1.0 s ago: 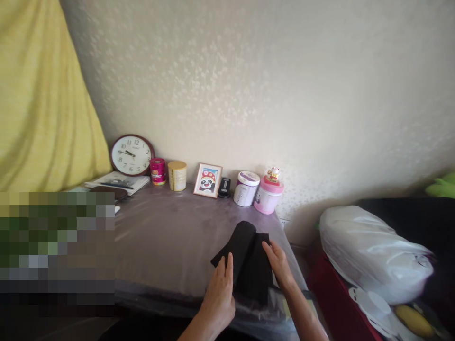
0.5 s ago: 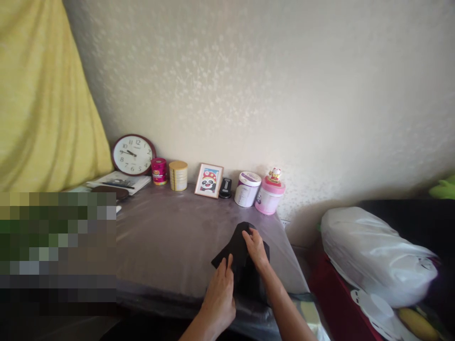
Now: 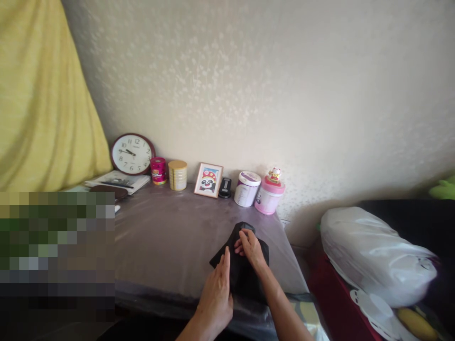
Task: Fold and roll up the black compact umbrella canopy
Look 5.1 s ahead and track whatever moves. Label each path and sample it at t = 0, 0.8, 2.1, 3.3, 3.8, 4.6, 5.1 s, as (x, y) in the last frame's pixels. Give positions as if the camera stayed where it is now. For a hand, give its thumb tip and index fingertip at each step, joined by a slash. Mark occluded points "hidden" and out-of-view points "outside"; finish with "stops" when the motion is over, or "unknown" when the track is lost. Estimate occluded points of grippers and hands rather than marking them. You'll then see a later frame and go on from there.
black compact umbrella: (240, 260) (239, 259) (240, 264) (257, 254) (252, 260) (252, 267) (250, 265)
left hand: (223, 296)/(227, 251) (231, 289)/(233, 260) (218, 302)/(230, 258) (229, 287)/(228, 242) (230, 292)/(228, 250) (224, 298)/(229, 257) (223, 297)/(230, 257)
right hand: (240, 231)/(239, 231) (235, 238)/(229, 240) (244, 234)/(239, 229) unknown

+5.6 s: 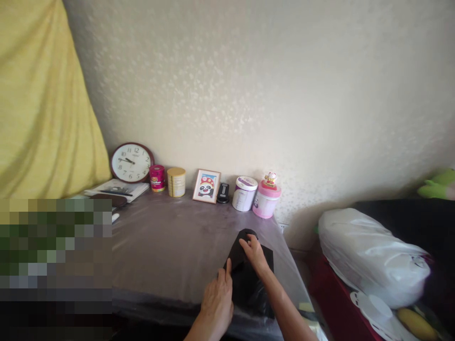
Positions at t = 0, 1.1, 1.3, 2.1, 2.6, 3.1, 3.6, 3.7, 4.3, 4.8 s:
left hand: (221, 302)/(230, 264) (227, 303)/(240, 267) (226, 308)/(239, 267) (223, 314)/(234, 263) (225, 309)/(233, 262) (226, 305)/(233, 261) (222, 303)/(232, 263) (222, 303)/(232, 263) (223, 303)/(230, 263) (222, 304)/(234, 263)
right hand: (242, 238)/(243, 234) (241, 249)/(234, 248) (244, 244)/(239, 239) (246, 232)/(242, 230) (277, 253)/(275, 253) (268, 258)/(267, 257) (256, 242)/(253, 246) (251, 238)/(250, 238) (239, 238)/(242, 232) (235, 242)/(232, 239)

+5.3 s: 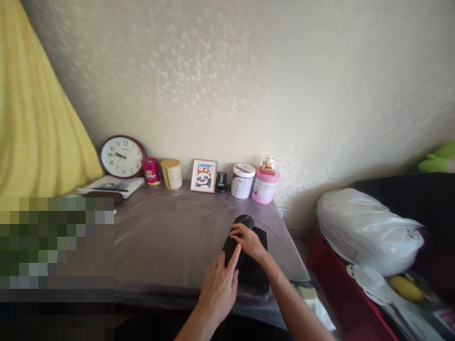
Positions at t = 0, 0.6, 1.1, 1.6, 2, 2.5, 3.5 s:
left hand: (230, 271)/(237, 245) (235, 266)/(234, 258) (235, 271)/(236, 250) (235, 273)/(234, 250) (236, 272)/(232, 246) (229, 281)/(232, 246) (227, 287)/(232, 249)
right hand: (233, 237)/(230, 228) (228, 246)/(227, 231) (242, 235)/(237, 231) (242, 231)/(236, 227) (255, 216)/(251, 215) (266, 235)/(263, 236) (240, 233)/(244, 223)

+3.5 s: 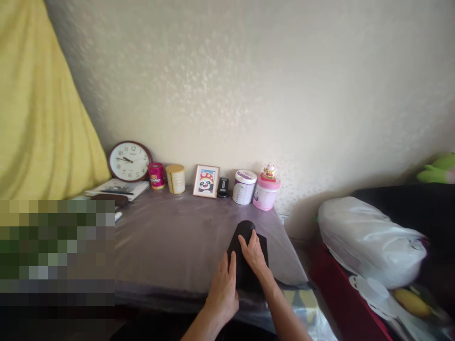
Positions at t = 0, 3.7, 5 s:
black compact umbrella: (245, 256) (252, 247) (254, 254)
left hand: (227, 293)/(233, 255) (260, 305)/(254, 291) (254, 307)/(239, 264)
right hand: (240, 239)/(245, 229) (257, 229)/(259, 223) (258, 235)/(252, 234)

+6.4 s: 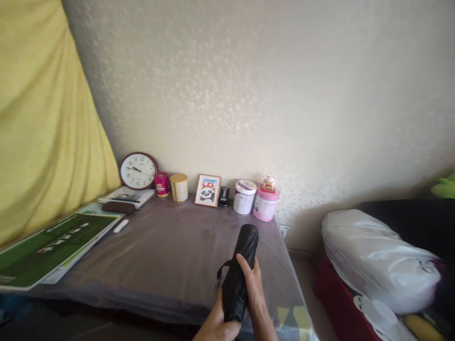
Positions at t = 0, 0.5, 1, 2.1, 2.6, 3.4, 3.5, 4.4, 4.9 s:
left hand: (237, 326)/(232, 280) (237, 325)/(231, 276) (226, 321)/(226, 270) (224, 296)/(227, 268) (225, 297)/(227, 266) (223, 298)/(233, 273) (223, 299)/(232, 273) (212, 313)/(223, 276) (208, 314)/(226, 277)
right hand: (239, 254)/(242, 252) (244, 254)/(245, 251) (241, 254)/(244, 252) (237, 269)/(234, 261) (244, 271)/(243, 269) (234, 261)/(232, 263) (233, 262)/(231, 264) (239, 257)/(235, 254) (235, 263)/(230, 256)

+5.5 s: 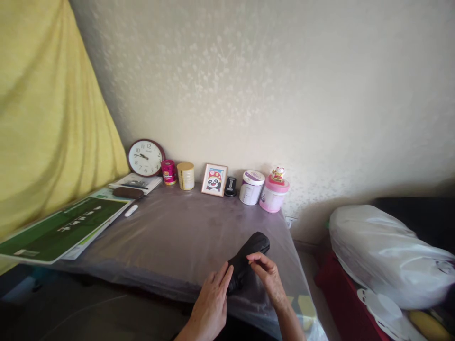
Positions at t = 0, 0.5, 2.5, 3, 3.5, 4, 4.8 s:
black compact umbrella: (245, 260) (242, 260) (236, 249) (245, 250) (253, 251) (258, 258) (267, 268)
left hand: (218, 297)/(233, 266) (218, 295)/(231, 263) (221, 271)/(217, 270) unknown
right hand: (251, 261)/(248, 259) (260, 264)/(258, 261) (282, 268)/(276, 266) unknown

